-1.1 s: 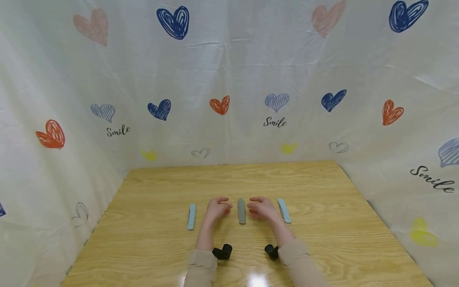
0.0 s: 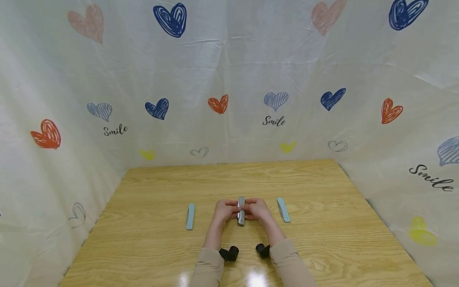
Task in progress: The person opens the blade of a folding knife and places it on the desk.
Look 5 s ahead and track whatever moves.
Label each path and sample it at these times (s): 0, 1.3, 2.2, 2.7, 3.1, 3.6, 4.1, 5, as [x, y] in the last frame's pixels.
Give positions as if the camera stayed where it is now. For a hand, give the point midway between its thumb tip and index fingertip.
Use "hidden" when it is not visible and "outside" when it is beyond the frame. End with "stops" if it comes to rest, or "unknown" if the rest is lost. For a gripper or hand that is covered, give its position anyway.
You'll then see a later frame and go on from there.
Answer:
gray-green folding knife: [242, 212] [243, 211] [245, 211] [246, 210] [246, 209] [246, 208] [247, 205] [246, 202]
left hand: [238, 208] [236, 204] [233, 203] [231, 203] [229, 202] [227, 201] [225, 200] [221, 200]
right hand: [240, 206] [242, 201] [246, 200] [248, 200] [250, 200] [252, 199] [254, 198] [256, 197]

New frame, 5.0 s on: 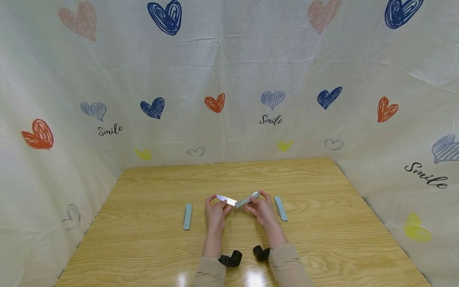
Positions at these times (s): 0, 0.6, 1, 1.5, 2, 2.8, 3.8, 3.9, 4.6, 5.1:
right hand: [253, 196] [253, 196] [254, 195] [255, 196] [254, 195] [254, 195] [253, 198] [253, 198] [254, 198] [233, 200]

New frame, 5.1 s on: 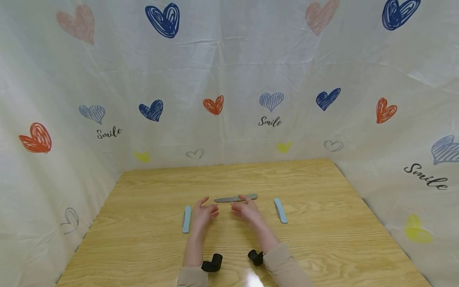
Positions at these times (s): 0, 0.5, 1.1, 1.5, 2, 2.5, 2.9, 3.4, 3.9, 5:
light blue folding knife: [186, 219] [186, 219] [188, 220] [188, 220] [195, 218] [216, 213] [231, 211] [235, 214] stops
left hand: [209, 203] [182, 210] [177, 215] [177, 217] [186, 214] [209, 208] [225, 206] [230, 208] stops
right hand: [233, 202] [204, 210] [193, 216] [192, 216] [196, 210] [214, 202] [227, 202] [231, 204] stops

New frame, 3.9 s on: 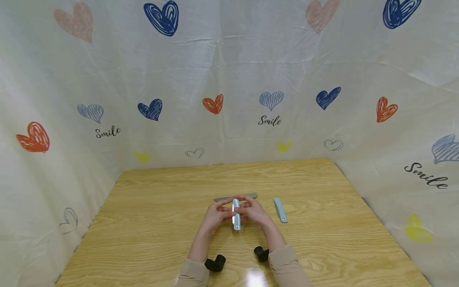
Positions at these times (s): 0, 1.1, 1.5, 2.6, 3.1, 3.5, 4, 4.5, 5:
left hand: [231, 208] [231, 208] [231, 208] [230, 208] [230, 207] [227, 207] [225, 205] [222, 205] [220, 204]
right hand: [231, 204] [234, 203] [234, 203] [236, 202] [238, 203] [239, 202] [241, 202] [244, 200] [246, 199]

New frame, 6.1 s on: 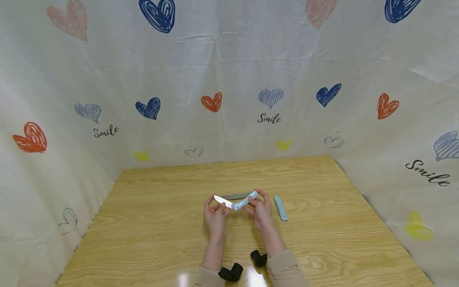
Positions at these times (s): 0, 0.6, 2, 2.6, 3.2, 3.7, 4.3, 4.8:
light blue folding knife: [242, 203] [241, 203] [241, 200] [239, 198] [239, 202] [240, 204] [239, 205] [233, 205]
left hand: [216, 202] [216, 203] [216, 205] [216, 205] [215, 208] [215, 211] [214, 209] [223, 203]
right hand: [251, 195] [254, 196] [256, 198] [253, 199] [255, 205] [254, 205] [256, 205] [264, 196]

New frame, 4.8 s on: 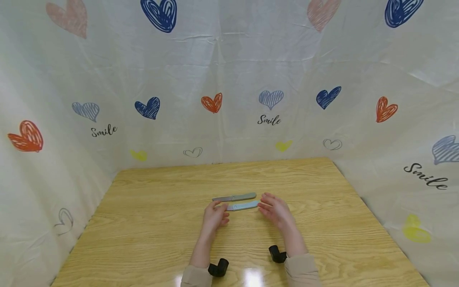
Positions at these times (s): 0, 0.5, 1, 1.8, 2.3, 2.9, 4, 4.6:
light blue folding knife: [280, 209] [280, 209] [280, 209] [281, 210] [264, 208] [243, 213] [239, 217] [240, 218]
left hand: [222, 204] [259, 202] [274, 206] [274, 208] [260, 203] [239, 208] [235, 212] [235, 212]
right hand: [263, 198] [286, 196] [289, 204] [281, 208] [265, 202] [242, 206] [236, 207] [236, 207]

